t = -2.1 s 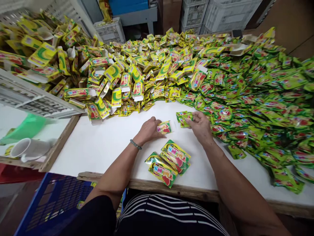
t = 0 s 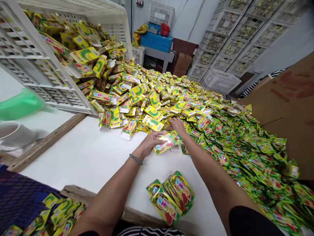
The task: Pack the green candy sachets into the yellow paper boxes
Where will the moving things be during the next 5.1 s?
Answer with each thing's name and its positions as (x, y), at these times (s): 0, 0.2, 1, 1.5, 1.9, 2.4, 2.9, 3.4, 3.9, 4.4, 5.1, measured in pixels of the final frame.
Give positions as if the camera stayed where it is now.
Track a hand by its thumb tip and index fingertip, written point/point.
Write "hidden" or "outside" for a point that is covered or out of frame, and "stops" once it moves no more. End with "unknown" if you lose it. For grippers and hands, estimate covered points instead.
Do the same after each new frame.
yellow paper box: (164, 144) (161, 144) (169, 150) (166, 149) (167, 150) (169, 150) (168, 151) (181, 152) (181, 151) (177, 154) (177, 154)
small yellow sachet: hidden (182, 127) (189, 143) (188, 139) (183, 147) (182, 139) hidden hidden hidden hidden hidden
left hand: (169, 143)/(168, 136) (168, 138)/(164, 134) (177, 146)/(173, 141) (174, 144)/(170, 139) (175, 147)/(172, 142) (177, 148)/(175, 140) (176, 145)/(174, 137) (186, 157)/(184, 139) (185, 155)/(179, 140) (184, 151)/(180, 142) (183, 148)/(180, 141)
right hand: (169, 127)/(168, 123) (180, 127)/(180, 129) (184, 142)/(186, 142) (186, 139)/(187, 139) (183, 144)/(182, 147) (181, 144)/(186, 135) (180, 145)/(179, 134) (189, 150)/(190, 145) (185, 150)/(185, 143) (185, 149)/(184, 146) (180, 155)/(180, 143)

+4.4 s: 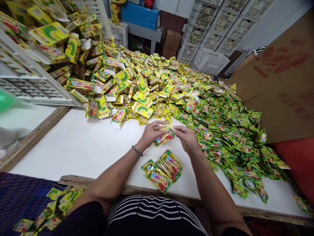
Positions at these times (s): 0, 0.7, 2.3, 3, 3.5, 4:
yellow paper box: (164, 136) (163, 135) (157, 156) stops
yellow paper box: hidden hidden (157, 128) (153, 135) stops
left hand: (170, 132)/(167, 125) (169, 129)/(167, 124) (160, 134)/(155, 125) (158, 131)/(156, 129) (158, 129)/(153, 126) (158, 130)/(155, 126)
right hand: (172, 130)/(171, 128) (167, 136)/(167, 126) unknown

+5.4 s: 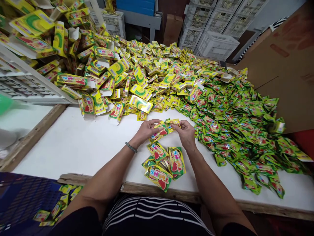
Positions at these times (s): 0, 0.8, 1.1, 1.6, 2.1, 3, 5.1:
yellow paper box: (158, 132) (163, 132) (163, 131) (164, 130) (163, 134) (164, 136) (143, 143)
left hand: (165, 129)/(163, 123) (169, 130)/(166, 123) (169, 128)/(165, 123) (166, 122)/(164, 115) (170, 128)/(163, 120) (169, 128)/(168, 124) (152, 125)/(149, 119)
right hand: (174, 124)/(179, 125) (170, 128)/(168, 127) (174, 125)/(171, 126) (172, 126)/(173, 120) (172, 129)/(168, 122) (174, 131)/(169, 127) (175, 126)/(179, 130)

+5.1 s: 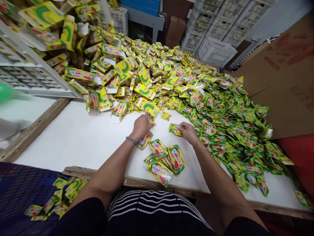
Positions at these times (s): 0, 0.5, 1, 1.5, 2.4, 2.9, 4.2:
yellow paper box: (148, 107) (148, 107) (148, 107) (149, 113) (152, 124) (152, 124) (149, 125)
green candy sachet: (176, 129) (160, 126) (155, 119) (147, 116) (161, 114) (158, 114) hidden
left hand: (155, 124)/(152, 118) (159, 122)/(157, 124) (156, 124)/(151, 113) unknown
right hand: (176, 126)/(179, 130) (163, 117)/(165, 121) (152, 118)/(154, 121) (149, 119)/(149, 119) (159, 109)/(167, 113) (159, 111)/(159, 112) (156, 120)/(156, 118)

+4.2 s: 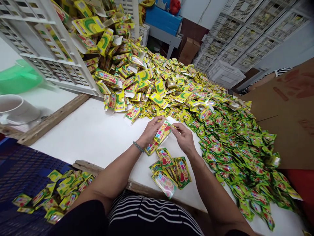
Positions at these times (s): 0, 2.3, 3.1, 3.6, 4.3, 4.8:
yellow paper box: (152, 147) (151, 154) hidden hidden hidden hidden
yellow paper box: (163, 132) (157, 148) hidden hidden hidden hidden
bunch of filled yellow boxes: (171, 175) (173, 179) (177, 181) (134, 175) hidden hidden
left hand: (167, 122)/(165, 121) (157, 153)/(155, 145) (170, 158)/(168, 159) (122, 150)/(125, 149) (112, 116)/(105, 109) (135, 61)/(131, 60)
right hand: (171, 128)/(170, 126) (174, 176)/(177, 169) (180, 169)/(173, 168) (143, 162)/(134, 161) (138, 116)/(134, 116) (139, 111)/(140, 108)

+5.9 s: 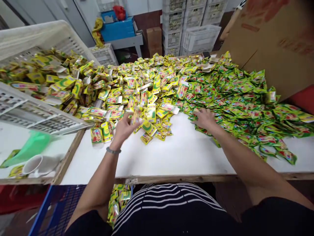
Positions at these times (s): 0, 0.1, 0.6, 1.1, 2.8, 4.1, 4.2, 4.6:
yellow paper box: (136, 117) (149, 136) (159, 150) (159, 150) (167, 137) (167, 139) (165, 140) (161, 136)
green candy sachet: hidden (187, 120) (177, 124) (176, 125) (176, 125) (169, 128) hidden hidden
left hand: (141, 121)/(133, 115) (154, 145)/(145, 132) (165, 135)/(158, 133) (167, 131)/(165, 134) (171, 133)/(166, 132) (170, 135)/(166, 131) (170, 135)/(164, 130) (163, 130)/(158, 126)
right hand: (191, 118)/(192, 114) (189, 124)/(186, 121) (178, 122)/(178, 123) (176, 122)/(175, 122) (172, 125)/(174, 125) (168, 129)/(168, 134) (166, 131)/(166, 136) (165, 132)/(165, 128)

